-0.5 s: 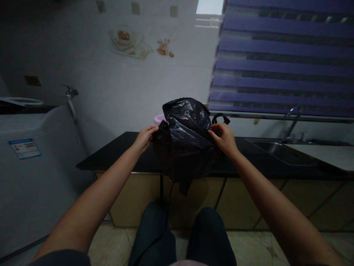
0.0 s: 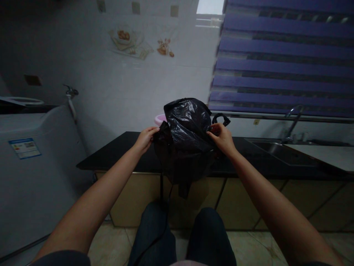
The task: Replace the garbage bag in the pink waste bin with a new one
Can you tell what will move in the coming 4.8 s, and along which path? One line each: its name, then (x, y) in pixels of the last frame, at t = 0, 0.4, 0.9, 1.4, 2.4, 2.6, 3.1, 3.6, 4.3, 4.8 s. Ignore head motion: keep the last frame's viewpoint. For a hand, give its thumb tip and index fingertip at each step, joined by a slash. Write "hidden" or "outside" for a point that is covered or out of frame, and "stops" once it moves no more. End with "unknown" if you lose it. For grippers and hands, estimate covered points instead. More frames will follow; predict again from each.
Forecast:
right hand: (206, 131)/(210, 127) (207, 133)/(209, 129) (200, 132)/(202, 127) (195, 131)/(195, 124) (198, 128)/(196, 126) (199, 128)/(197, 126) (201, 128)/(199, 126) (203, 126)/(201, 124) (207, 125)/(205, 124) (210, 125)/(208, 124)

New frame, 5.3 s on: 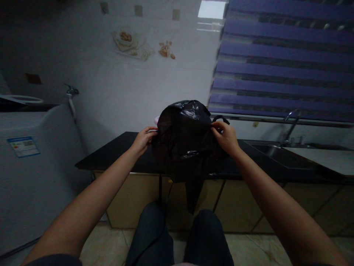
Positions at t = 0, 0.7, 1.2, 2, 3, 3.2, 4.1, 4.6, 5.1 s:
empty black plastic garbage bag: (186, 141) (187, 141) (187, 142) (188, 144) (188, 147) (188, 148) (207, 159) (208, 159) (206, 162)
left hand: (158, 134)/(157, 130) (158, 134)/(157, 130) (157, 134)/(156, 130) (156, 134)/(155, 131) (152, 133)/(153, 131) (152, 133)/(153, 132) (182, 147)/(182, 144) (188, 147)/(188, 143) (187, 143)/(186, 141)
right hand: (212, 128)/(209, 126) (216, 128)/(213, 127) (218, 128)/(215, 127) (221, 129)/(218, 128) (224, 128)/(221, 127) (225, 128)/(223, 127) (223, 127)/(221, 126) (227, 125)/(226, 125) (230, 126)/(231, 125)

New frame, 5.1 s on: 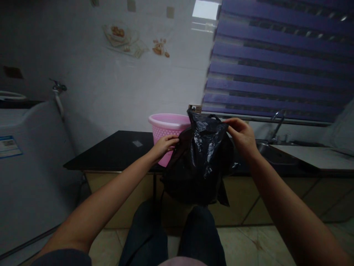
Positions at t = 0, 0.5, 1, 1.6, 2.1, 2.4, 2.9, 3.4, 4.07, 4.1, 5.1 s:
empty black plastic garbage bag: (199, 159) (193, 155) (186, 159) (185, 159) (184, 159) (183, 158) (185, 150) (187, 149) (186, 159) stops
left hand: (181, 141)/(180, 139) (173, 134)/(172, 133) (165, 133)/(158, 133) (157, 130)/(149, 130) (155, 130)/(148, 128) (154, 129)/(146, 127) (154, 130)/(147, 129) (149, 134)/(147, 128) (148, 134)/(145, 128) (148, 134)/(145, 129) (146, 127)/(142, 123)
right hand: (221, 124)/(222, 123) (227, 123)/(228, 121) (228, 126)/(229, 124) (230, 127)/(232, 127) (231, 130)/(236, 128) (232, 131)/(231, 131) (227, 133)/(231, 125) (232, 131)/(230, 126) (234, 132)/(230, 129) (235, 132)/(230, 129) (229, 134)/(226, 124)

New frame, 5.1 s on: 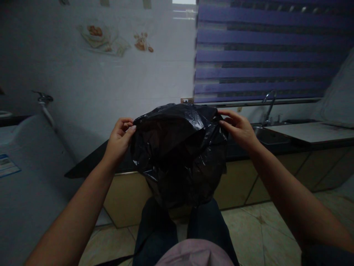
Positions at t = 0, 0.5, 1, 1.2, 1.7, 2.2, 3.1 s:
left hand: (137, 126)/(133, 123) (135, 126)/(132, 123) (143, 130)/(137, 126) (142, 128)/(136, 125) (140, 128)/(134, 126) (135, 122)/(135, 124) (138, 125)/(133, 123)

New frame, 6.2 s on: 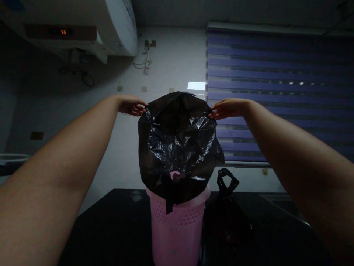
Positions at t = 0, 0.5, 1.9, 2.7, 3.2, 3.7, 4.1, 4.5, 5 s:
empty black plastic garbage bag: (179, 146) (177, 140) (179, 132) (178, 147) (178, 157) (179, 169) (180, 169) (179, 172) (177, 174)
left hand: (148, 104)/(145, 102) (149, 107)/(149, 110) (157, 128)/(155, 126) (154, 148)/(155, 139) (154, 160)/(157, 152) (153, 174)/(158, 166) (160, 165)/(166, 157) (170, 160)/(174, 158) (171, 174)/(174, 176)
right hand: (211, 109)/(210, 110) (207, 111)/(204, 111) (202, 132)/(202, 132) (200, 152)/(201, 147) (200, 162)/(201, 156) (205, 173)/(202, 169) (197, 159)/(194, 154) (189, 160)/(186, 167) (185, 166)/(184, 165)

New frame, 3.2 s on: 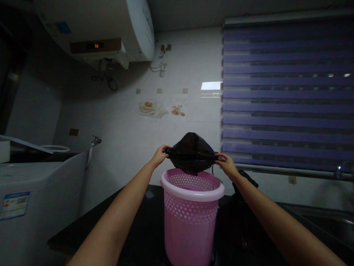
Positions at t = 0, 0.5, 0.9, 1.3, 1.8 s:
empty black plastic garbage bag: (191, 154) (192, 167) (193, 167) (192, 170) (190, 172)
left hand: (168, 156)/(171, 148) (167, 169)/(171, 162) (174, 161)/(179, 154) (184, 157)/(188, 156) (184, 171)/(187, 173)
right hand: (215, 161)/(215, 155) (220, 173)/(216, 169) (211, 158)/(208, 153) (202, 158)/(199, 165) (198, 164)/(197, 163)

